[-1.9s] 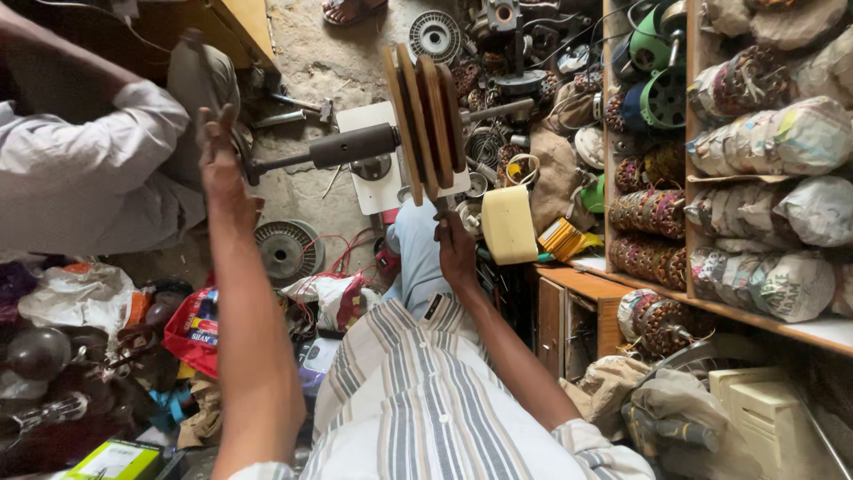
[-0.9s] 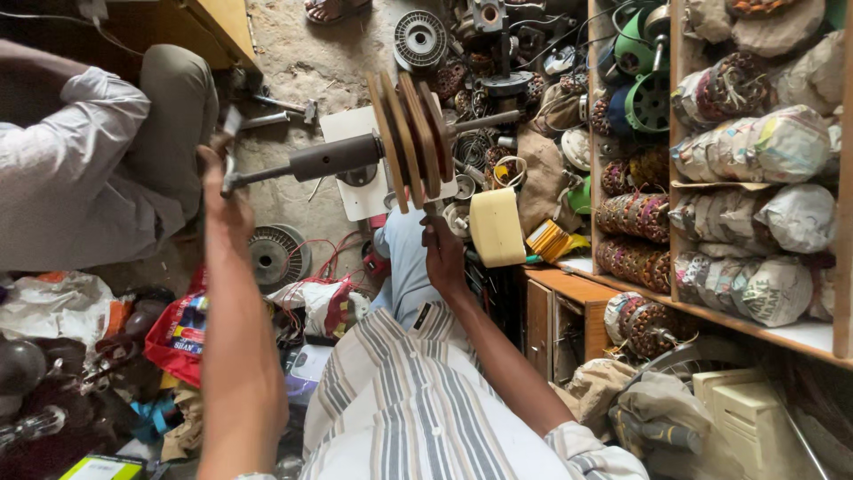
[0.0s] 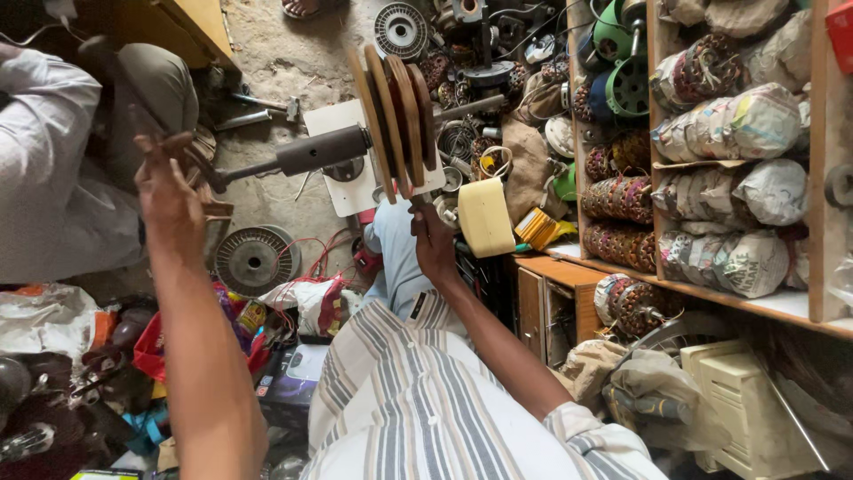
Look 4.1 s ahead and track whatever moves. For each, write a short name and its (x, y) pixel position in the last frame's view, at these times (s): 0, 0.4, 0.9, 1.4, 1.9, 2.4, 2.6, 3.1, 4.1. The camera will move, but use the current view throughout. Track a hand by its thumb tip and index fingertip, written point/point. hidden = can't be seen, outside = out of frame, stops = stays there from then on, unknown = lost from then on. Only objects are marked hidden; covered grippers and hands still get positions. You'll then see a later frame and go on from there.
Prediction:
hand-crank coil winder with wooden plates: (389, 125) (397, 125) (386, 129) (394, 127) (391, 129) (392, 129) (390, 150) (400, 124) (397, 133)
left hand: (150, 144)/(187, 143) (233, 220)/(257, 218) (139, 156)/(141, 122) (224, 237)/(225, 219) (163, 146)/(157, 126) (222, 224)/(231, 211) (161, 216)/(152, 186) (226, 180)/(250, 181) (229, 211)/(243, 205)
right hand: (420, 213)/(413, 211) (423, 217)/(417, 218) (420, 223)/(415, 224) (421, 224)/(415, 223) (422, 227)/(417, 228) (421, 233)/(416, 232) (419, 234)/(413, 238) (420, 223)/(412, 228) (421, 215)/(414, 218)

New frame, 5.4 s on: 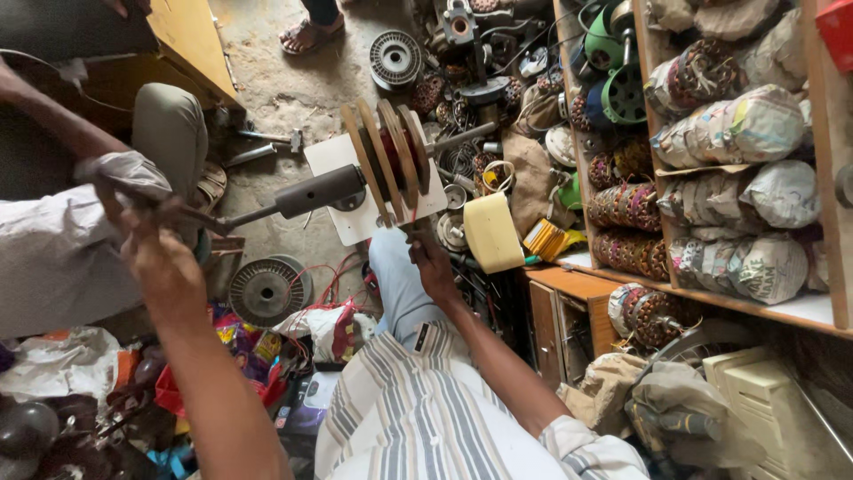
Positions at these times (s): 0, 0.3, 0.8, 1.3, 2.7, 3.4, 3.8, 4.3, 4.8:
left hand: (141, 227)/(105, 192) (195, 189)/(219, 175) (163, 259)/(187, 246) (217, 217)/(224, 211) (126, 218)/(116, 182) (222, 297)/(239, 293) (136, 171)/(171, 150) (213, 272)/(224, 251) (173, 174)/(165, 156)

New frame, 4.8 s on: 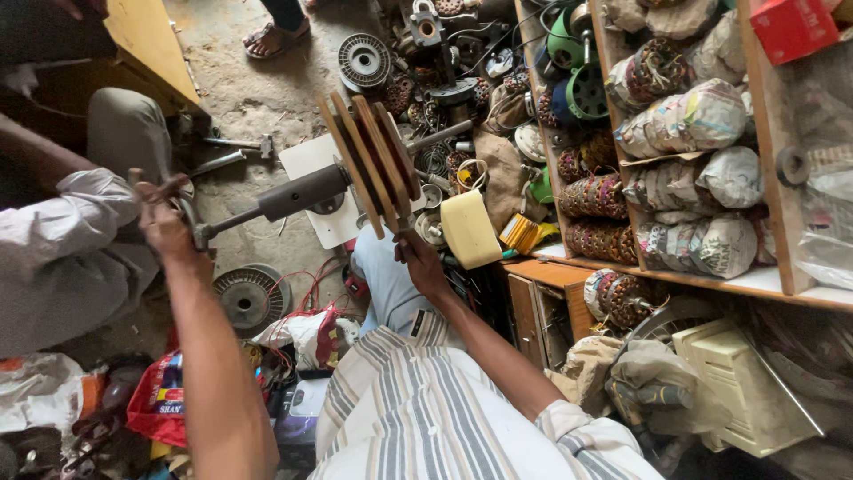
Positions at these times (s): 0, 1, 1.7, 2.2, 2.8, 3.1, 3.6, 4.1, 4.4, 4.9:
hand-crank coil winder with wooden plates: (364, 165) (367, 173) (351, 152) (368, 156) (356, 160) (370, 164) (349, 166) (362, 168) (362, 182) (363, 165)
left hand: (143, 193)/(133, 175) (183, 200)/(195, 197) (107, 185)/(113, 163) (219, 271)/(217, 249) (135, 193)/(165, 173) (216, 268)/(217, 253) (114, 229)/(107, 201) (201, 307)/(210, 286) (123, 263)/(117, 224) (207, 265)/(217, 248)

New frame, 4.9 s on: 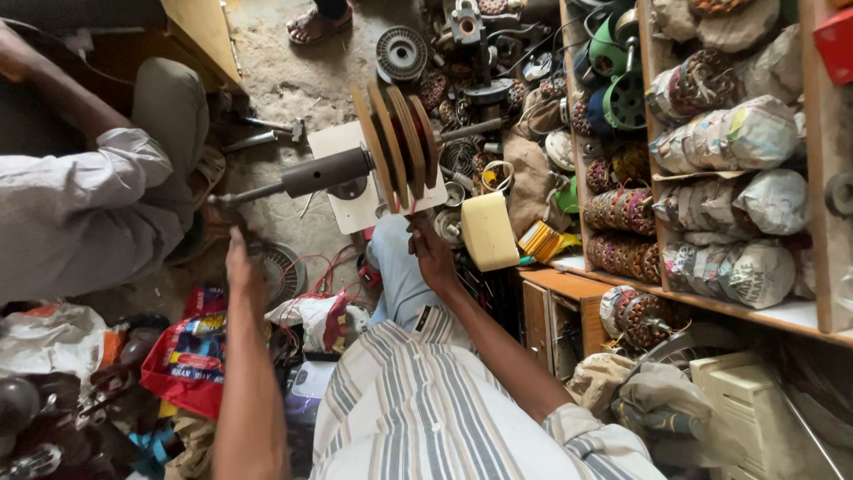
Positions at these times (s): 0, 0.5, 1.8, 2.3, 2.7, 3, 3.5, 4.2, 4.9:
left hand: (231, 231)/(242, 217) (150, 197)/(142, 169) (236, 256)/(259, 254) (163, 185)/(182, 159) (239, 258)/(253, 251) (170, 250)/(165, 223) (224, 197)/(241, 200) (172, 181)/(146, 155) (191, 256)/(184, 225)
right hand: (416, 230)/(409, 227) (417, 234)/(409, 235) (422, 234)/(415, 232) (426, 237)/(419, 230) (424, 240)/(417, 236) (424, 244)/(419, 243) (421, 247)/(416, 246) (421, 232)/(416, 233) (422, 233)/(416, 233)

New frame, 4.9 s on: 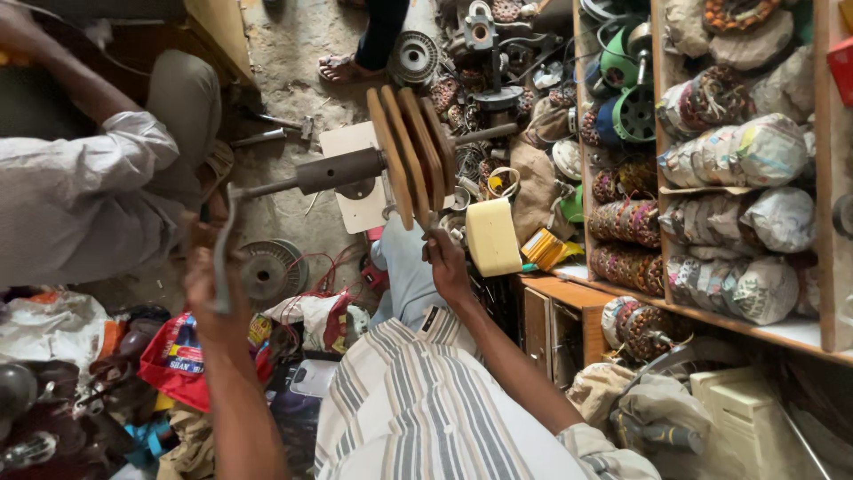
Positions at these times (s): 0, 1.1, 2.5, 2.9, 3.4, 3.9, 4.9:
left hand: (199, 256)/(191, 225) (161, 206)/(146, 168) (243, 215)/(259, 208) (206, 276)/(208, 248) (195, 147)/(223, 136) (221, 289)/(222, 258) (233, 259)/(237, 236)
right hand: (431, 241)/(425, 240) (425, 244)/(419, 243) (434, 238)/(428, 241) (438, 270)/(434, 268) (437, 261)/(432, 263) (438, 253)/(432, 257) (434, 250)/(428, 251)

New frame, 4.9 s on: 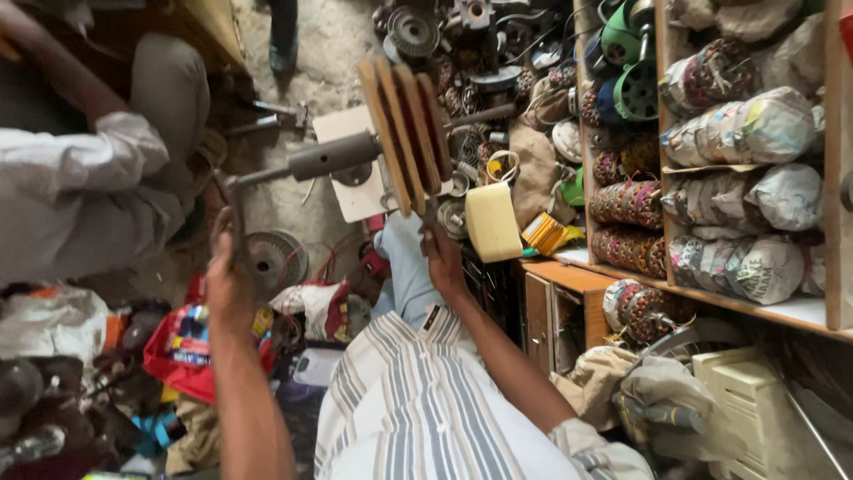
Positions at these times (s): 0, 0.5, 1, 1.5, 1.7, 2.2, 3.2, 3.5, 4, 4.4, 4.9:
left hand: (223, 237)/(227, 215) (192, 128)/(220, 122) (255, 242)/(272, 240) (163, 181)/(147, 145) (185, 129)/(209, 110) (198, 237)/(198, 209) (201, 261)/(212, 232) (148, 156)/(157, 122) (243, 241)/(251, 225) (146, 193)/(159, 170) (234, 190)/(238, 188)
right hand: (427, 228)/(421, 230) (434, 238)/(430, 237) (429, 208)/(425, 195) (427, 212)/(422, 219) (428, 213)/(423, 216) (430, 225)/(425, 229) (425, 219)/(422, 212) (427, 216)/(421, 218) (427, 211)/(422, 219) (423, 216)/(415, 216) (425, 217)/(418, 216)

